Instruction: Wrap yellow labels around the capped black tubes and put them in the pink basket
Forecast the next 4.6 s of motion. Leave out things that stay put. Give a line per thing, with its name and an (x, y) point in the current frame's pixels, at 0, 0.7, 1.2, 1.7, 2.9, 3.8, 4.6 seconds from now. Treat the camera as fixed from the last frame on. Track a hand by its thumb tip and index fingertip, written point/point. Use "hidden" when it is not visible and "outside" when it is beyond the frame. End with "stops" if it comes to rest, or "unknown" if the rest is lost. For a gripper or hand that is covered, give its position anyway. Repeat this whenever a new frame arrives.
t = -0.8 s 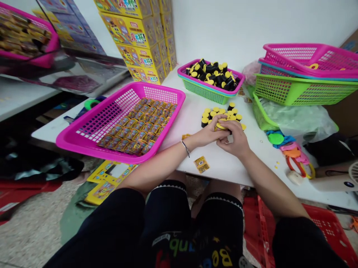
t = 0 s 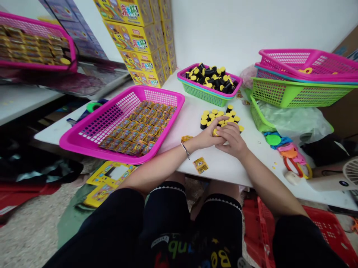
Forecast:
black tube with yellow cap: (217, 132) (219, 130) (218, 128) (128, 151) hidden hidden hidden
yellow printed label sleeve: hidden hidden (216, 127) (127, 151) hidden hidden hidden
yellow printed label sleeve: (200, 165) (200, 165) (200, 165) (200, 165) (208, 171) (225, 126) (219, 129)
black tube with yellow cap: hidden hidden hidden hidden (239, 122) (237, 120) (223, 127)
left hand: (225, 141)/(230, 118) (227, 135)/(220, 112) (229, 135)/(220, 118) (136, 141)/(131, 135) (202, 177)/(211, 171) (221, 127)/(225, 124) (226, 133)/(219, 108)
right hand: (216, 141)/(215, 134) (217, 138)/(216, 132) (220, 135)/(221, 127) (236, 124)/(239, 123) (234, 123)/(238, 120) (244, 117)/(244, 125) (226, 128)/(233, 131)

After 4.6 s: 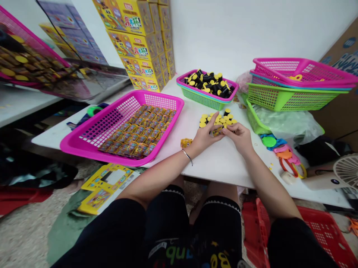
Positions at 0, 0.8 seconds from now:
left hand: (223, 135)/(217, 112) (223, 131)/(206, 110)
right hand: (224, 131)/(230, 133) (217, 137)/(219, 122)

